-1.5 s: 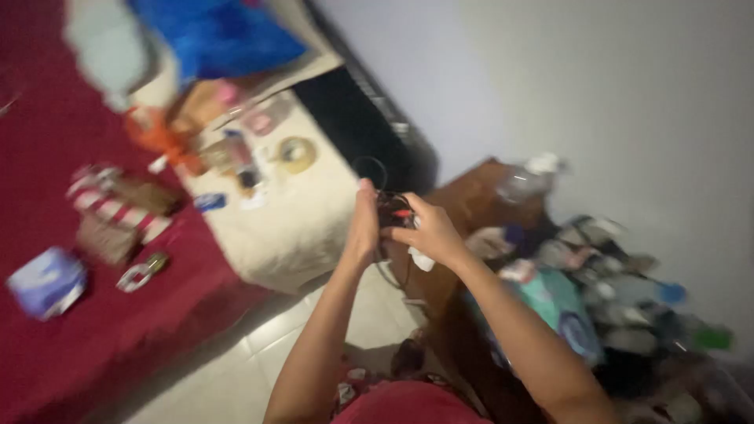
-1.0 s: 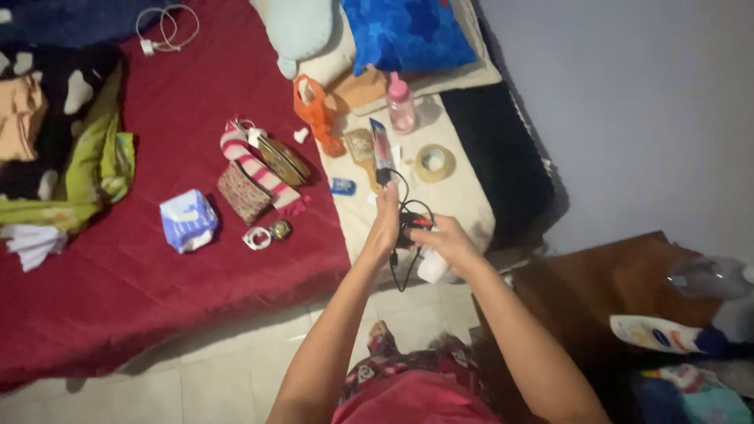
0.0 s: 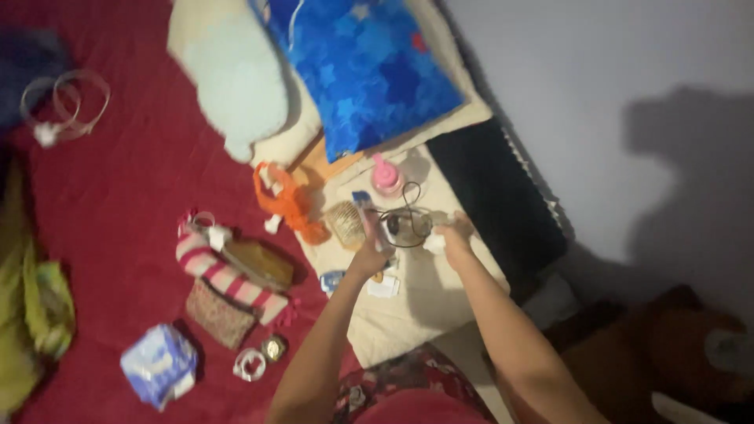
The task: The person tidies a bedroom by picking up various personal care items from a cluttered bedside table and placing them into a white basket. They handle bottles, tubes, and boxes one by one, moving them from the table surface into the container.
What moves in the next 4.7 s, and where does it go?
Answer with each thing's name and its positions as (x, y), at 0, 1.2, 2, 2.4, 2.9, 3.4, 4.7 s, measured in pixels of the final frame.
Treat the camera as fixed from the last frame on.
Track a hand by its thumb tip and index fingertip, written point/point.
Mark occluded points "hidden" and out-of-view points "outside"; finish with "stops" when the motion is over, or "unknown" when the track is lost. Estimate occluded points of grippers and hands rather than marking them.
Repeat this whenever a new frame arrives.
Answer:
white wet wipe: (435, 243) outside outside outside outside outside outside
left hand: (392, 249)/(371, 217) outside outside outside outside outside outside
right hand: (435, 225)/(457, 207) outside outside outside outside outside outside

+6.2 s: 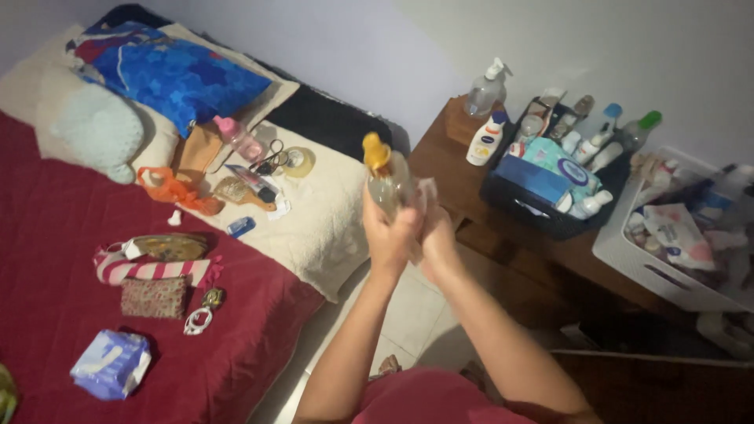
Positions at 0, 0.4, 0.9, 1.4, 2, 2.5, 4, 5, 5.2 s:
white wet wipe: (424, 203) (418, 214) (429, 169) (431, 196) (533, 195) (606, 193) hidden (619, 191) (663, 219)
clear spray bottle with gold cap: (388, 188) (387, 197) (421, 207) (416, 246) (479, 259) (553, 223) (614, 154) (608, 155) (605, 154)
left hand: (409, 212)/(388, 169) (419, 215)/(374, 173) (436, 230)/(430, 196) (429, 255)/(440, 233) (474, 271)/(513, 262) (555, 240)/(551, 204) (584, 157)/(597, 151) (614, 160)/(621, 150) (631, 180)/(636, 175)
right hand: (436, 190)/(409, 189) (419, 203)/(406, 200) (439, 157)/(426, 150) (421, 177)/(423, 182) (531, 168)/(514, 180) (660, 144)/(647, 148) (620, 141)/(620, 144) (619, 190)/(626, 183) (673, 223)/(672, 213)

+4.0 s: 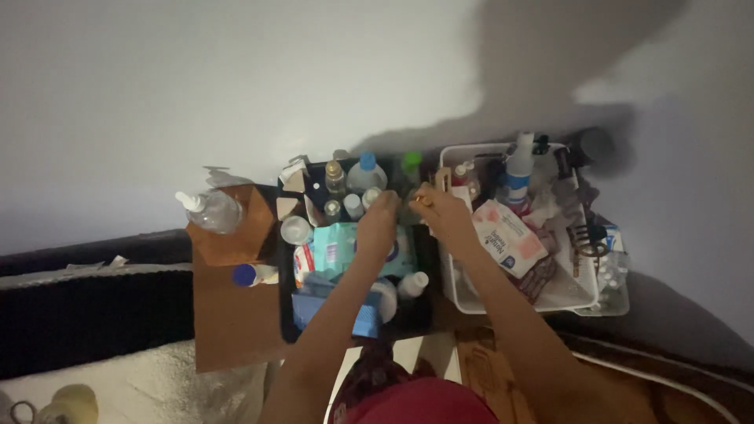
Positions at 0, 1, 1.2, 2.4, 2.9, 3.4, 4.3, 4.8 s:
white wet wipe: hidden (445, 222) (498, 235) (494, 251) (442, 374) (451, 379) outside outside
white lotion tube: hidden hidden hidden (482, 233) (445, 329) outside outside outside
left hand: (390, 215)/(399, 200) (420, 217)/(420, 199) (449, 224)/(450, 213) (492, 224)/(479, 215) (446, 320)/(439, 311) outside outside outside
right hand: (413, 204)/(415, 197) (444, 223)/(446, 208) (508, 235)/(502, 223) (495, 261)/(482, 260) (424, 358)/(410, 328) (420, 387)/(395, 375) outside outside

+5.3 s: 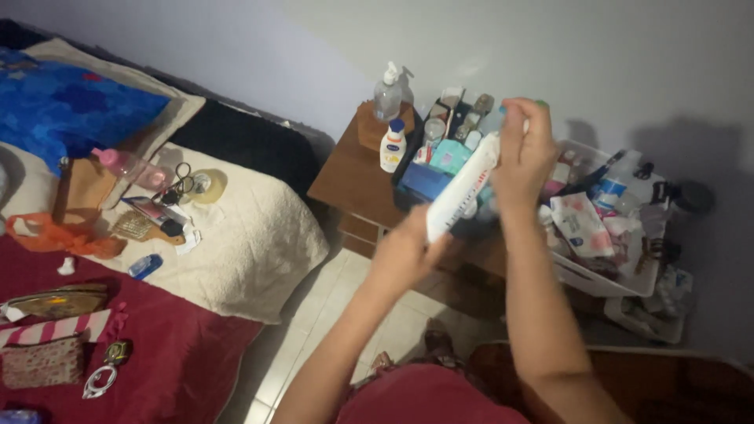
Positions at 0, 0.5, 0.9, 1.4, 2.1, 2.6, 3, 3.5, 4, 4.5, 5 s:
white wet wipe: (463, 214) (499, 231) (529, 244) (522, 244) (537, 181) (544, 186) (549, 190) (554, 195) (618, 162) (610, 121) (547, 115)
white lotion tube: (463, 188) (486, 190) (460, 212) (486, 217) (526, 163) (525, 156) stops
pink perfume box: (562, 172) (562, 172) (562, 172) (562, 172) (562, 172) (562, 172) (562, 172) (559, 188) (605, 172) (596, 126) (559, 159)
left hand: (445, 241)/(432, 211) (428, 231)/(419, 211) (446, 238)/(438, 209) (469, 243)/(463, 220) (510, 210)/(501, 196) (520, 195)/(511, 181) (546, 192)/(540, 177) (537, 203)/(531, 190) (586, 202)/(577, 163) (580, 125)/(605, 137) (531, 137)/(550, 138)
right hand: (516, 108)/(513, 105) (422, 204)/(436, 200) (484, 160)/(496, 184) (536, 199)/(518, 202) (537, 157)/(535, 155) (528, 156)/(552, 130) (559, 195)/(570, 179) (552, 197)/(561, 183) (609, 176)/(613, 152) (609, 122)/(609, 100) (536, 125)/(557, 74)

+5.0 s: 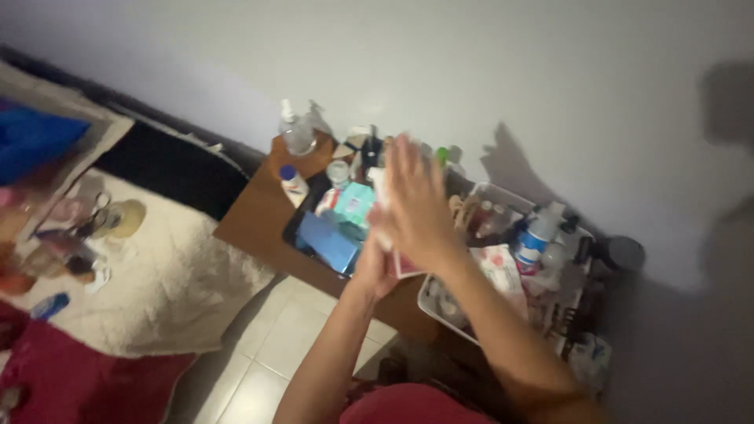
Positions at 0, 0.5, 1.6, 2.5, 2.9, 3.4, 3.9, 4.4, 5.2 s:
white wet wipe: (382, 194) (281, 245) (35, 318) (247, 247) (312, 251) (399, 215) (390, 166) (386, 151) (382, 142)
pink perfume box: (402, 241) (273, 265) (57, 374) (189, 234) (271, 190) (364, 187) (375, 159) (374, 142) (369, 138)
left hand: (383, 209)/(418, 204) (236, 248)/(278, 228) (37, 415)/(78, 322) (202, 245)/(155, 224) (297, 211)/(244, 172) (354, 198)/(376, 170) (376, 179)/(367, 142) (359, 179)/(361, 162) (361, 175)/(363, 154)
right hand: (368, 206)/(394, 146) (266, 225)/(267, 203) outside/(28, 265) (235, 231)/(219, 230) (314, 229)/(303, 233) (397, 210)/(400, 210) (372, 166)/(397, 157) (378, 148)/(389, 138) (374, 142)/(387, 117)

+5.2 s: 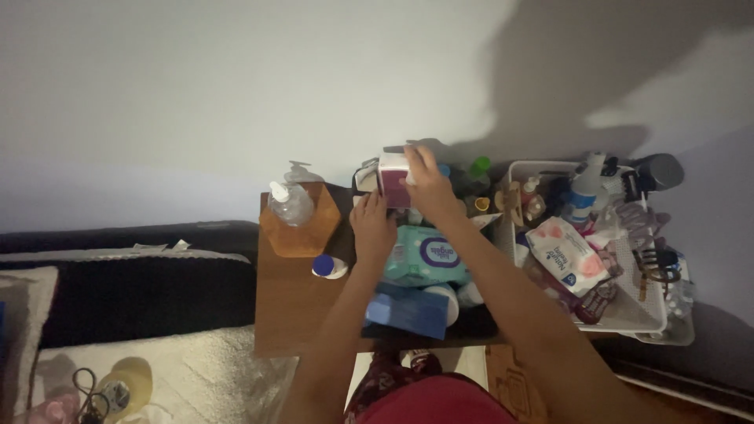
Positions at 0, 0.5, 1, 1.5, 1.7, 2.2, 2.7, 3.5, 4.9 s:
white wet wipe: (411, 178) (431, 193) hidden hidden hidden hidden (544, 202) (601, 199) hidden
pink glass perfume bottle: hidden hidden (538, 208) (538, 208) (527, 209) (585, 202) (541, 218) (623, 234) (503, 226)
pink aerosol can: (529, 190) (529, 190) (529, 190) (529, 190) (529, 190) (529, 190) (529, 190) (574, 189) (524, 209)
beige hair claw clip: (511, 203) (511, 203) (511, 203) (511, 203) (511, 203) (511, 203) (511, 203) hidden (655, 268)
left hand: (391, 216)/(383, 193) (401, 208)/(397, 190) (519, 241)/(528, 221) (528, 225)/(529, 197) (528, 232)/(528, 210) (559, 235)/(560, 208) (536, 234)/(506, 205) (588, 261)/(567, 189) (475, 245)/(473, 253)
right hand: (400, 181)/(406, 147) (424, 196)/(425, 177) (562, 248)/(561, 236) (527, 220)/(539, 201) (505, 217)/(513, 197) (562, 200)/(565, 185) (524, 183)/(522, 167) (591, 168)/(588, 149) (681, 272)/(686, 279)

